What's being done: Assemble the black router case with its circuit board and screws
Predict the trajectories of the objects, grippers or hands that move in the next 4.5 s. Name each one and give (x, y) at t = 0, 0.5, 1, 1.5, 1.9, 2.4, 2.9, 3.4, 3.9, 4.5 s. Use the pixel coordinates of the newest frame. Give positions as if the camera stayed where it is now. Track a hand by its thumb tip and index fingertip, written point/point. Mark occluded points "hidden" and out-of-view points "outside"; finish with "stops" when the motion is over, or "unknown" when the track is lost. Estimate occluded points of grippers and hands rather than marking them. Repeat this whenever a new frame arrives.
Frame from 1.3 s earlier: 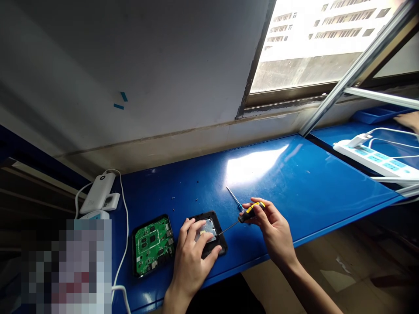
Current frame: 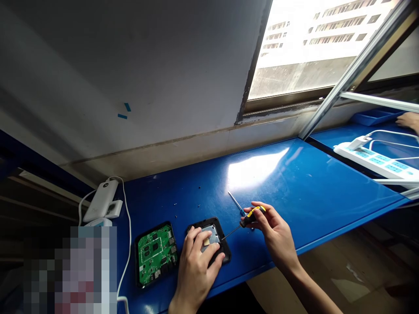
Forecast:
black and yellow screwdriver: (246, 220) (248, 220) (241, 222) (240, 224) (244, 223) (246, 224) (246, 224) (246, 223) (246, 225) (229, 231)
right hand: (256, 208)/(251, 204) (258, 208)/(254, 204) (248, 214)/(244, 203) (245, 217)/(243, 207) (255, 215)/(251, 206) (257, 213)/(253, 206) (257, 213)/(253, 206) (257, 213)/(254, 205) (256, 217)/(253, 208) (231, 231)/(222, 217)

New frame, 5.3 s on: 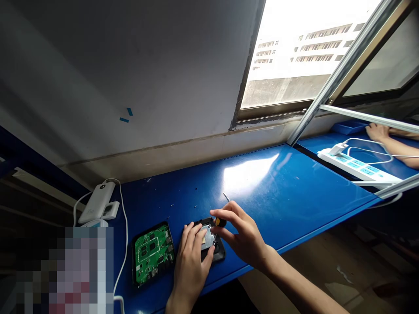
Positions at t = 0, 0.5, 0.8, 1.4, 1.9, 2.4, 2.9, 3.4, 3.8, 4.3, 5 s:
black and yellow screwdriver: (217, 226) (220, 229) (220, 225) (223, 225) (223, 224) (224, 224) (224, 224) (223, 224) (223, 226) (224, 226) (224, 231)
right hand: (213, 226)/(210, 214) (213, 228)/(209, 219) (223, 222)/(214, 207) (223, 221)/(215, 205) (222, 221)/(214, 206) (226, 223)/(216, 207) (226, 223)/(217, 206) (223, 223)/(215, 206) (229, 223)/(216, 206) (225, 228)/(216, 211) (218, 228)/(215, 218)

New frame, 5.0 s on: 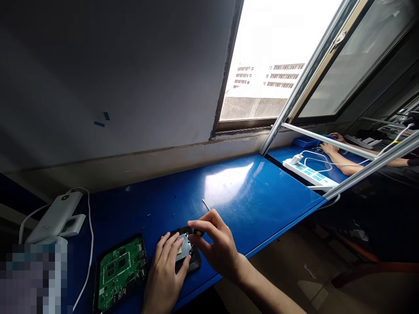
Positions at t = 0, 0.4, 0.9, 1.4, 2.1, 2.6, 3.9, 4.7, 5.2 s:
right hand: (192, 233)/(188, 223) (189, 235)/(186, 221) (189, 237)/(187, 225) (195, 234)/(185, 222) (189, 235)/(185, 224) (192, 238)/(178, 225) (192, 241)/(178, 230) (191, 238)/(179, 227) (191, 241)/(179, 231)

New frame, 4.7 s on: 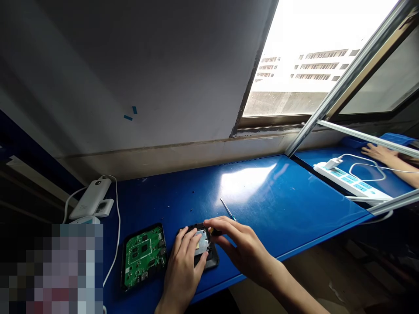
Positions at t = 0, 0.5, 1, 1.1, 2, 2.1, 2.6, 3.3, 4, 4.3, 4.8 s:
black and yellow screwdriver: (213, 233) (213, 236) (217, 232) (222, 216) (212, 184) (213, 184) (221, 199) (200, 213) (195, 215) (196, 215) (192, 217)
left hand: (201, 249)/(202, 235) (201, 250)/(201, 235) (201, 249)/(201, 235) (200, 249)/(201, 235) (200, 249)/(202, 235) (200, 249)/(202, 235) (191, 251)/(190, 236) (190, 260)/(185, 248) stops
right hand: (213, 237)/(202, 224) (213, 240)/(202, 228) (217, 234)/(208, 217) (223, 218)/(220, 201) (215, 181)/(218, 176) (216, 181)/(219, 176) (227, 193)/(229, 180) (198, 211)/(197, 194) (192, 216)/(189, 199) (193, 217)/(189, 201) (189, 220)/(185, 203)

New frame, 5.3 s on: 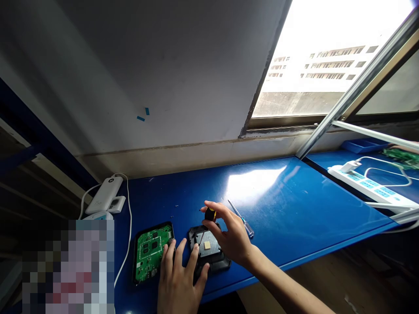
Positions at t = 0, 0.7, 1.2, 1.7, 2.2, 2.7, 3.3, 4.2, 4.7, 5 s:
black and yellow screwdriver: (209, 218) (209, 219) (196, 230) (199, 227) stops
right hand: (206, 220)/(203, 205) (208, 220)/(205, 205) (195, 236)/(185, 221) (196, 233)/(190, 218) (197, 230)/(188, 217) (199, 229)/(193, 214) (198, 228)/(196, 214) (196, 235)/(193, 214) (199, 232)/(194, 218) (209, 226)/(197, 210)

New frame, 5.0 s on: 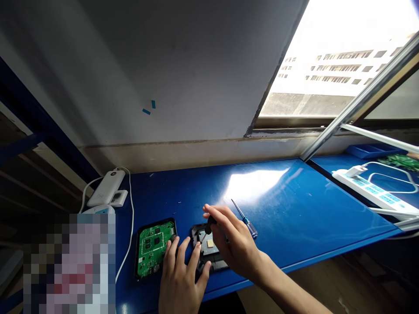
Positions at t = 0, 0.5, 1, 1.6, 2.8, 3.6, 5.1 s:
black and yellow screwdriver: (209, 226) (209, 228) (207, 228) (212, 233) (166, 237) (183, 198) (202, 224)
left hand: (202, 260)/(199, 245) (202, 259)/(199, 244) (203, 260)/(199, 245) (202, 259)/(199, 245) (205, 259)/(201, 243) (204, 261)/(203, 246) (208, 262)/(208, 247)
right hand: (216, 225)/(205, 207) (214, 227)/(204, 210) (205, 232)/(200, 214) (199, 242)/(205, 221) (191, 230)/(183, 223) (180, 208)/(178, 195) (208, 228)/(198, 216)

